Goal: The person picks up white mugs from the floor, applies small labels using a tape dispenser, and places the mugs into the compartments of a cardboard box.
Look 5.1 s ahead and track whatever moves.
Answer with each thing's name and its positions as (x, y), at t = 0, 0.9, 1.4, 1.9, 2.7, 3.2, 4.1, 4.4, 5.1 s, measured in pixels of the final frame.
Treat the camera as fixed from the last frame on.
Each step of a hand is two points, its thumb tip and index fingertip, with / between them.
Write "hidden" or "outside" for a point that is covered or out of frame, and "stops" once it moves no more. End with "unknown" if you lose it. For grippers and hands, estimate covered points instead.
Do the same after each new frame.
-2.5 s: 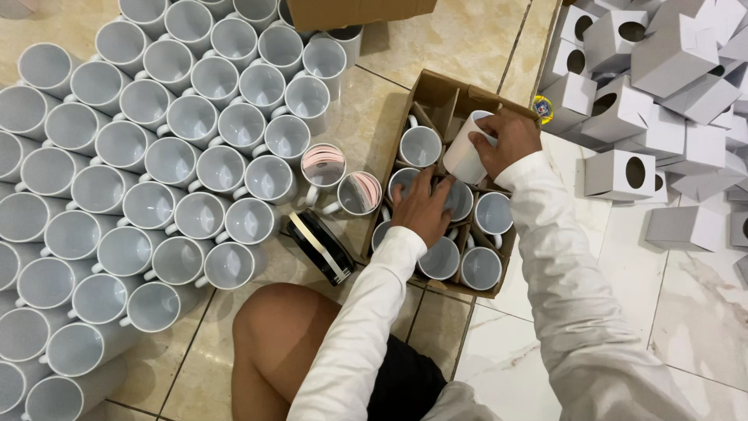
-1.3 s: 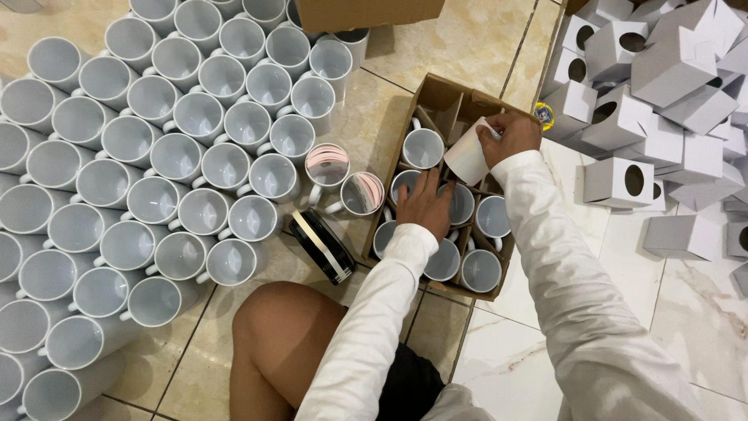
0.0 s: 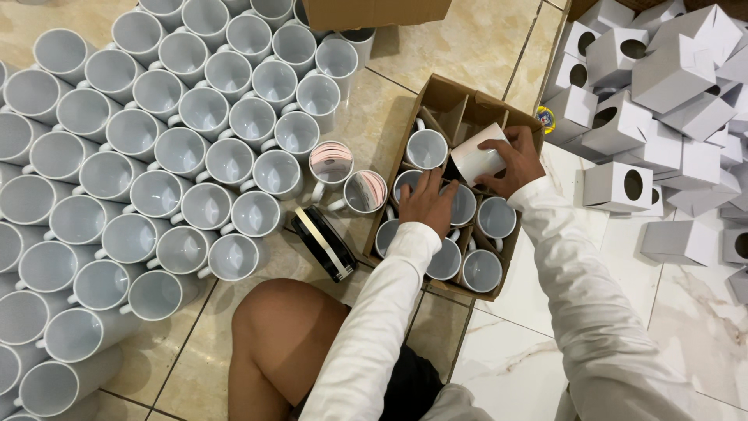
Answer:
white mug with pink label: (479, 153) (475, 157) (463, 162) stops
white ceramic mug: (162, 294) (162, 294) (162, 294) (162, 294) (162, 294) (160, 281) outside (203, 403) (254, 378)
left hand: (440, 208)/(454, 181) (439, 209)/(453, 185) (443, 207)/(451, 190) (436, 222)/(445, 198) (176, 359)/(148, 331) (169, 315)/(163, 304) outside outside (244, 387)/(250, 362)
right hand: (477, 182)/(482, 145) (475, 180)/(470, 157) (456, 187)/(442, 170) (443, 209)/(440, 186) (175, 349)/(148, 329) (194, 299)/(176, 286) (166, 356)/(172, 369) (229, 355)/(210, 312) (334, 156)/(333, 142)

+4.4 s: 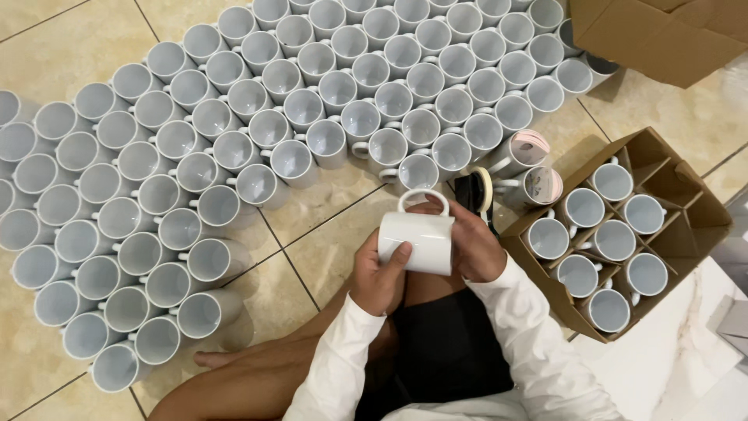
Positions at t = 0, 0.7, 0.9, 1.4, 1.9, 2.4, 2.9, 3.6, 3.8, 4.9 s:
white ceramic mug: (415, 242) (451, 251) (473, 228) (500, 199) (481, 210) (456, 239) (454, 248) stops
pink paper label: hidden hidden hidden (529, 146) (486, 213) (459, 243) (458, 251) stops
left hand: (407, 239)/(405, 242) (439, 253)/(443, 241) (459, 231)/(461, 216) (488, 204)/(485, 192) (448, 225)/(459, 203) (431, 245)/(444, 232) (456, 272)/(426, 219) (457, 283)/(438, 229) (456, 284)/(439, 233) (452, 277)/(433, 236)
right hand: (450, 221)/(425, 194) (521, 154)/(530, 142) (522, 151)/(526, 145) (536, 149)/(533, 143) (461, 238)/(460, 224) (468, 257)/(468, 225) (461, 271)/(474, 239) (465, 270)/(477, 241) (465, 272)/(477, 243) (504, 223)/(503, 218)

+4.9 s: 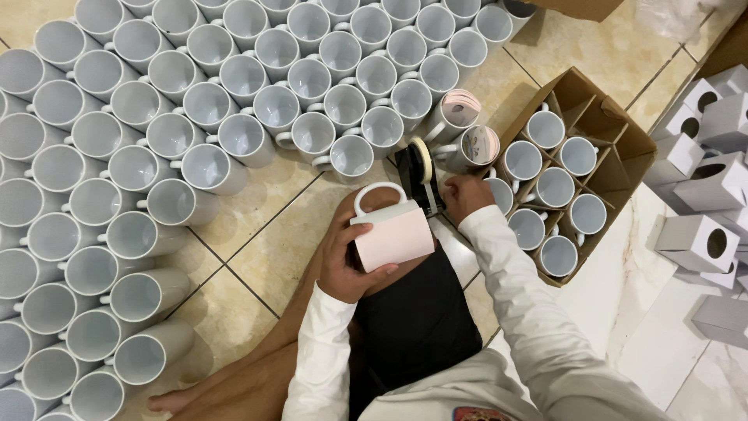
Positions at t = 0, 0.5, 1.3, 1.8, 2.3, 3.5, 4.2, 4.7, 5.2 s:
pink paper label: (394, 240) (394, 244) (393, 246) (394, 242) (398, 245) (402, 253) (392, 245) stops
left hand: (394, 265)/(367, 226) (397, 269)/(366, 228) (396, 270)/(366, 228) (395, 270)/(366, 228) (398, 273)/(373, 236) (400, 275)/(383, 239) (392, 271)/(367, 233) stops
right hand: (448, 190)/(446, 184) (420, 206)/(429, 194) (438, 211)/(451, 210) (447, 230)/(449, 208) (437, 216)/(439, 214) (396, 237)/(403, 197) (435, 200)/(436, 193) (433, 203)/(435, 198) (440, 215)/(458, 215)

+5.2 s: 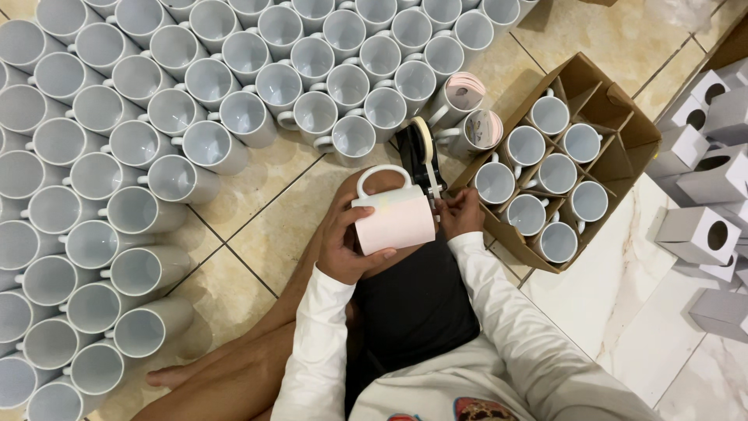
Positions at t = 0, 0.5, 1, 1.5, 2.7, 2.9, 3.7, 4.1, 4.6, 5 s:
pink paper label: (396, 225) (396, 224) (396, 219) (398, 219) (393, 210) (399, 192) hidden hidden hidden hidden
pink paper label: hidden hidden hidden hidden hidden hidden (487, 126) (486, 128) (495, 176) (402, 217)
small piece of tape: hidden hidden (426, 252) (407, 240) hidden hidden hidden hidden hidden hidden
left hand: (394, 250)/(369, 210) (394, 251)/(370, 210) (396, 245)/(369, 205) (398, 248)/(371, 205) (397, 231)/(374, 252) (409, 262)/(392, 220) (394, 247)/(386, 217) (396, 246)/(387, 218) (390, 237)/(384, 212) (380, 230)/(382, 213)
right hand: (444, 200)/(461, 201) (442, 206)/(456, 200) (425, 253)/(455, 247) (405, 238)/(440, 236) (412, 227)/(421, 217) (419, 226)/(434, 223) (482, 137)/(498, 125) (486, 135)/(494, 130) (478, 155)/(479, 155) (384, 259)/(385, 243)

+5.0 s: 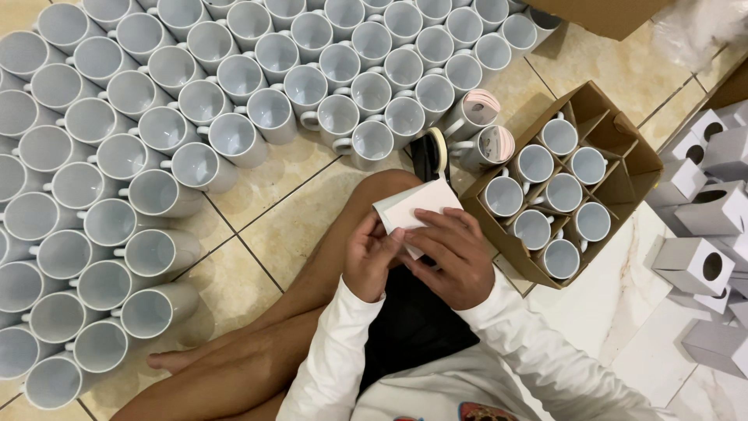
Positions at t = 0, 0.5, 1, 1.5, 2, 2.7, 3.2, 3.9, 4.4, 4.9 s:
pink paper label: (422, 214) (413, 224) (413, 221) (414, 223) (413, 222) (413, 222) (413, 221) (411, 225) (412, 226) (417, 231)
left hand: (397, 226)/(398, 212) (393, 220)/(395, 212) (416, 246)/(379, 195) (416, 251)/(386, 198) (416, 249)/(391, 206) (417, 249)/(390, 207) (417, 249)/(389, 208) (415, 251)/(389, 209) (416, 252)/(390, 210) (419, 256)/(396, 216)
right hand: (401, 253)/(405, 236) (419, 239)/(417, 205) (423, 237)/(420, 204) (425, 240)/(421, 207) (425, 240)/(419, 206) (427, 236)/(418, 204) (445, 194)/(449, 188) (451, 197)/(454, 198) (448, 207)/(465, 212) (476, 193)/(483, 181)

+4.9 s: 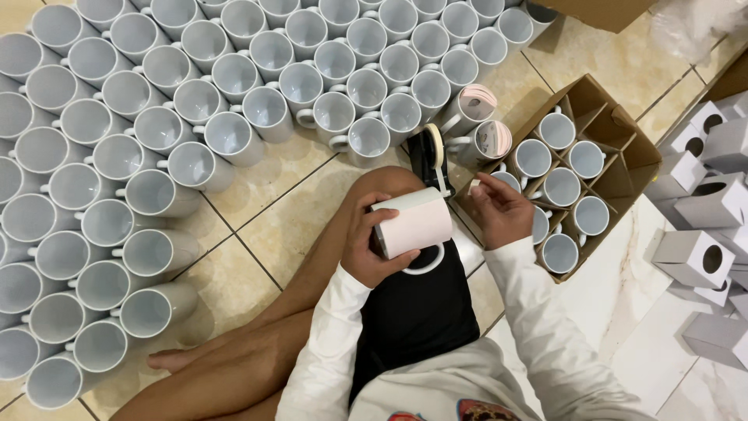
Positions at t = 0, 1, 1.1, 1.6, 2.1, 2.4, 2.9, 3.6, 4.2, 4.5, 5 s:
small piece of tape: (475, 185) (412, 212) (415, 209) (409, 210) (405, 207) stops
small piece of tape: hidden hidden hidden hidden hidden hidden hidden (452, 203) (425, 243) stops
left hand: (417, 252)/(394, 213) (418, 255)/(404, 220) (422, 255)/(411, 223) (418, 256)/(404, 219) (412, 253)/(390, 213) (413, 254)/(391, 214) (413, 252)/(390, 212) (413, 252)/(389, 211) (415, 244)/(387, 202) (414, 245)/(387, 202) (416, 249)/(392, 206)
right hand: (475, 189)/(482, 176) (410, 211)/(420, 185) (414, 203)/(429, 182) (414, 228)/(434, 190) (454, 193)/(457, 189) (445, 185)/(445, 184) (450, 197)/(451, 191) (456, 202)/(465, 194) (426, 246)/(449, 242) (426, 247)/(451, 253) (419, 243)/(451, 252)

